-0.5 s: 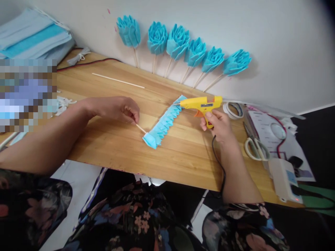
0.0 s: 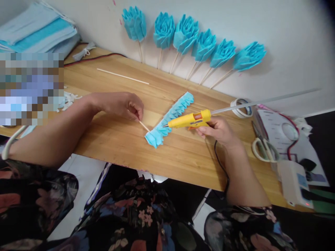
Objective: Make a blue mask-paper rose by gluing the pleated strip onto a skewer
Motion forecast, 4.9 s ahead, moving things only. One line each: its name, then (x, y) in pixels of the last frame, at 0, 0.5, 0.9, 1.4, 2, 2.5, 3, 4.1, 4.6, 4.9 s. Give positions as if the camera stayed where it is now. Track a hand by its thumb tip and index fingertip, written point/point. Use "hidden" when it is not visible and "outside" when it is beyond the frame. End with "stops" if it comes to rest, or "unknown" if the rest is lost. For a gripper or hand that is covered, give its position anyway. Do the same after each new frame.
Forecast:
yellow hot glue gun: (193, 120) (188, 123) (192, 122) (195, 121) (189, 123) (192, 123) (195, 122) (198, 123) (183, 128) (195, 123)
right hand: (197, 129)/(193, 129) (191, 132)/(189, 128) (195, 132)/(193, 131) (195, 131)/(193, 130) (194, 133)/(194, 134) (196, 132)/(194, 131) (200, 130)/(192, 129) (206, 129)/(196, 132) (192, 135)/(189, 139) (203, 130)/(195, 131)

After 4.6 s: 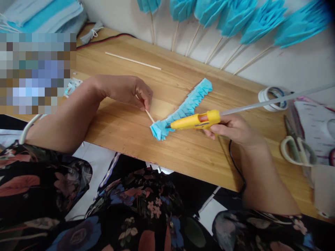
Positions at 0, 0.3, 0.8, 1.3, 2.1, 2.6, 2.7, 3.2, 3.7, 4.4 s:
yellow hot glue gun: (199, 121) (214, 114) (243, 96) (245, 92) (239, 96) (247, 96) (247, 96) (247, 95) (232, 104) (195, 118)
blue pleated strip on a wooden skewer: (180, 114) (181, 112) (184, 108) (188, 103) (186, 104) (185, 105) (184, 106) (183, 111) (179, 115) (180, 110)
left hand: (150, 111)/(148, 113) (151, 111)/(149, 112) (157, 98)/(155, 101) (156, 97)/(157, 98) (159, 96)/(158, 96) (158, 98)/(156, 96) (158, 99)/(155, 97) (155, 104)/(151, 102) (149, 110)/(152, 107) (154, 116)/(150, 114)
right hand: (210, 128)/(206, 133) (225, 124)/(214, 124) (253, 109)/(234, 105) (251, 105)/(235, 106) (247, 109)/(239, 118) (258, 110)/(236, 105) (258, 109)/(240, 103) (255, 110)/(235, 106) (241, 116)/(227, 117) (203, 129)/(202, 134)

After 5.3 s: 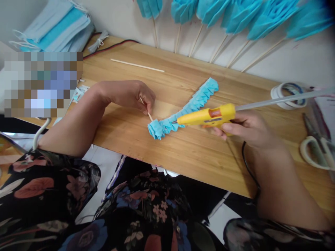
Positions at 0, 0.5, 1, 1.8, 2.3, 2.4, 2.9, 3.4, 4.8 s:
yellow hot glue gun: (210, 116) (206, 116) (208, 116) (199, 118) (199, 118) (201, 118) (201, 118) (202, 118) (216, 118)
right hand: (219, 127)/(214, 131) (216, 128)/(211, 134) (219, 127)/(213, 130) (208, 129)/(208, 135) (210, 128)/(206, 134) (211, 129)/(208, 135) (212, 129)/(207, 133) (213, 128)/(211, 135) (224, 128)/(219, 133)

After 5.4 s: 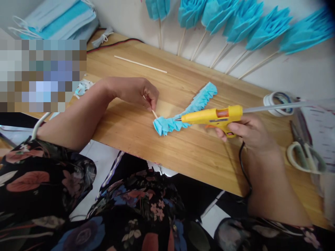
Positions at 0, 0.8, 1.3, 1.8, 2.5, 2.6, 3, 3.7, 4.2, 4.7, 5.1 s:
yellow hot glue gun: (217, 116) (222, 114) (212, 116) (212, 112) (219, 115) (229, 112) (222, 114) (218, 111) (216, 111) (227, 108) (218, 110)
left hand: (156, 110)/(153, 112) (152, 113)/(150, 113) (153, 113)/(151, 114) (153, 113)/(151, 113) (154, 113)/(151, 114) (153, 113)/(151, 114) (156, 113)/(151, 113) (156, 113)/(149, 112) (175, 114)/(167, 113) stops
right hand: (226, 127)/(217, 130) (230, 125)/(221, 127) (219, 124)/(217, 131) (218, 122)/(217, 131) (228, 123)/(224, 131) (236, 121)/(228, 128) (230, 123)/(225, 130) (226, 120)/(222, 129) (225, 121)/(218, 128) (235, 116)/(230, 129) (226, 118)/(224, 129)

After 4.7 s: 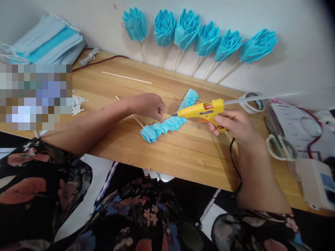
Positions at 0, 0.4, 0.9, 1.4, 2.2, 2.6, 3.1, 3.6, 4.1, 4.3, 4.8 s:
yellow hot glue gun: (204, 111) (198, 113) (203, 112) (199, 113) (196, 113) (203, 110) (198, 113) (205, 108) (200, 109) stops
left hand: (161, 120)/(156, 118) (161, 119)/(156, 119) (160, 119)/(155, 119) (164, 115)/(157, 118) (165, 117)/(158, 116) (165, 117)/(158, 116) (165, 117)/(158, 117) (165, 117)/(158, 117) (169, 110)/(159, 113) (171, 111)/(162, 111) (172, 112)/(162, 112)
right hand: (210, 117)/(211, 129) (204, 120)/(205, 129) (209, 120)/(209, 128) (205, 120)/(207, 130) (204, 121)/(205, 129) (209, 118)/(209, 127) (206, 120)/(206, 129) (212, 115)/(211, 126) (207, 117)/(207, 125) stops

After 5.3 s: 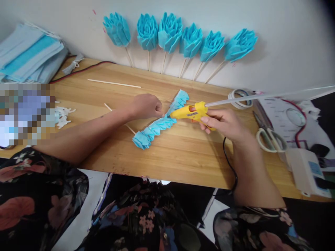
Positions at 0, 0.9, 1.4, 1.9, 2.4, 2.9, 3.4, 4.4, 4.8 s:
yellow hot glue gun: (192, 112) (207, 101) (193, 108) (193, 107) (199, 104) (203, 102) (194, 106) (194, 105) (197, 103)
left hand: (163, 115)/(155, 116) (162, 115)/(154, 116) (161, 114)/(153, 115) (164, 111)/(154, 114) (164, 111)/(154, 114) (163, 111)/(155, 114) (166, 111)/(155, 114) (166, 106)/(156, 113) (165, 109)/(159, 110)
right hand: (198, 120)/(200, 127) (215, 112)/(207, 108) (203, 115)/(199, 118) (202, 113)/(198, 118) (209, 110)/(205, 116) (210, 108)/(206, 114) (203, 112)/(200, 118) (202, 110)/(199, 115) (205, 109)/(201, 114)

